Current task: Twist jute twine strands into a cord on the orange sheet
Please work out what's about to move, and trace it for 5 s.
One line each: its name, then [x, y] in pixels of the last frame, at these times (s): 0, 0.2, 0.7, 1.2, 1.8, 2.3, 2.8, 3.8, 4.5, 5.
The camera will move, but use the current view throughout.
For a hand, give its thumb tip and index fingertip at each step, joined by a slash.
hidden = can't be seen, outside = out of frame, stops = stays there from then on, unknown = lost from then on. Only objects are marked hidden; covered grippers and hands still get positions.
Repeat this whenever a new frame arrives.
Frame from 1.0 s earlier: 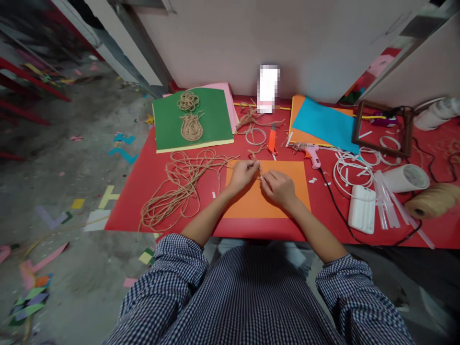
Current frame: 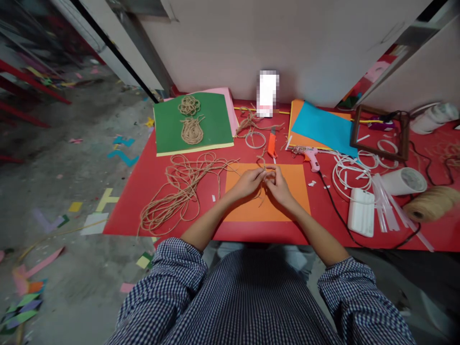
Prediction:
short jute twine cord with loose strands: [263, 173] [262, 174] [263, 175] [262, 174] [262, 174] [269, 170] [266, 172] [270, 169] [287, 164] [266, 170]
left hand: [267, 173]/[265, 180] [264, 173]/[264, 179] [259, 180]/[263, 179] [263, 173]/[265, 172] [267, 178]/[266, 176] [252, 163]/[255, 162] [268, 173]/[265, 181] [251, 165]/[253, 165] [249, 166]/[254, 162] [266, 171]/[265, 175]

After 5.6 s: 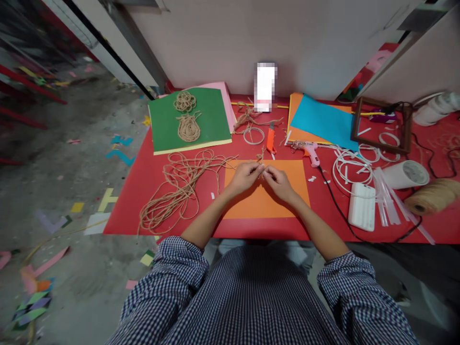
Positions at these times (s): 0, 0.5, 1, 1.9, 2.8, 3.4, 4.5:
left hand: [266, 167]/[260, 176] [268, 168]/[262, 178] [267, 169]/[261, 178] [264, 165]/[257, 175] [265, 169]/[263, 178] [261, 174]/[261, 174] [262, 170]/[265, 167]
right hand: [264, 173]/[265, 180] [266, 172]/[266, 178] [265, 173]/[265, 178] [259, 181]/[260, 183] [267, 171]/[267, 164] [265, 174]/[263, 175] [266, 172]/[265, 174]

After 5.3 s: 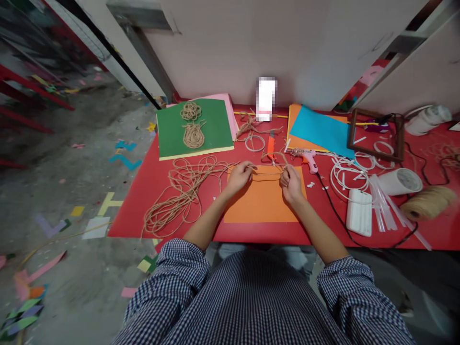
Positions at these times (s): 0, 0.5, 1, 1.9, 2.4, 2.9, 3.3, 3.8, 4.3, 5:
short jute twine cord with loose strands: [275, 167] [265, 172] [262, 173] [264, 174] [259, 176] [254, 174] [262, 176] stops
left hand: [253, 168]/[256, 169] [266, 174]/[266, 178] [265, 173]/[262, 182] [267, 173]/[260, 182] [262, 172]/[257, 182] [256, 161]/[253, 174] [263, 171]/[262, 179] [263, 175]/[263, 180] [264, 177]/[262, 182] [262, 182]/[263, 178]
right hand: [287, 164]/[285, 170] [267, 175]/[266, 182] [264, 179]/[263, 186] [266, 178]/[265, 185] [262, 184]/[263, 187] [259, 193]/[257, 192] [266, 175]/[266, 171] [267, 175]/[268, 181] [267, 176]/[268, 185] [264, 178]/[266, 178]

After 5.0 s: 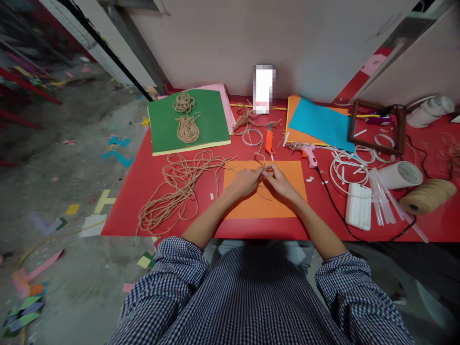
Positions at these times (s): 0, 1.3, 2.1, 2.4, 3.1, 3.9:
left hand: [260, 177]/[261, 173] [265, 176]/[265, 176] [264, 169]/[265, 170] [262, 165]/[265, 163] [262, 169]/[259, 177] [262, 167]/[257, 176]
right hand: [262, 173]/[264, 173] [262, 170]/[261, 174] [263, 171]/[263, 175] [264, 170]/[264, 175] [265, 171]/[266, 175] [258, 179]/[259, 182]

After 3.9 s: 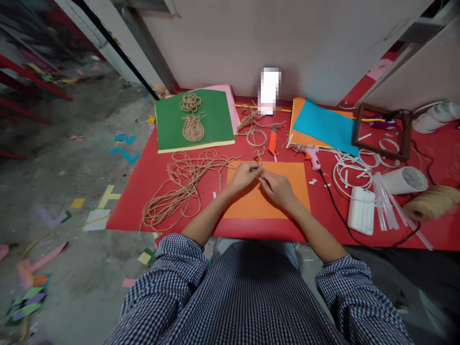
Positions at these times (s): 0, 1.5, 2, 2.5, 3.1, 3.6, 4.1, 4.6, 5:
short jute twine cord with loose strands: [261, 169] [264, 170] [263, 169] [262, 169] [276, 165] [271, 166] stops
left hand: [265, 168]/[260, 176] [261, 177]/[262, 173] [262, 171]/[262, 170] [268, 176]/[268, 176] [258, 165]/[259, 163] [263, 166]/[258, 157] [263, 167]/[260, 162] stops
right hand: [261, 180]/[261, 183] [267, 175]/[266, 177] [268, 176]/[268, 179] [266, 173]/[263, 175] [289, 160]/[287, 167] [283, 162]/[279, 169] stops

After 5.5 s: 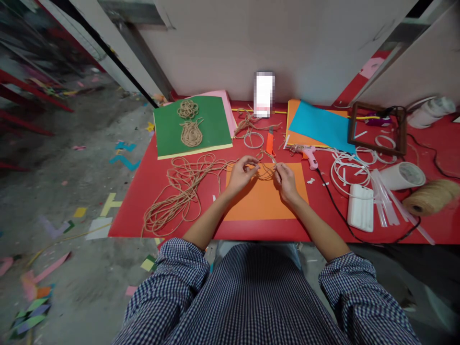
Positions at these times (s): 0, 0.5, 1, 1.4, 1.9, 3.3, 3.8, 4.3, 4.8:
left hand: [260, 166]/[257, 163] [259, 167]/[257, 163] [261, 167]/[256, 161] [262, 168]/[257, 162] [263, 167]/[257, 162] [265, 181]/[268, 177] [264, 178]/[265, 173] [264, 175]/[264, 171] [263, 179]/[264, 176]
right hand: [278, 164]/[275, 170] [277, 164]/[275, 170] [278, 164]/[274, 170] [278, 164]/[275, 172] [276, 163]/[273, 170] [267, 172]/[275, 171] stops

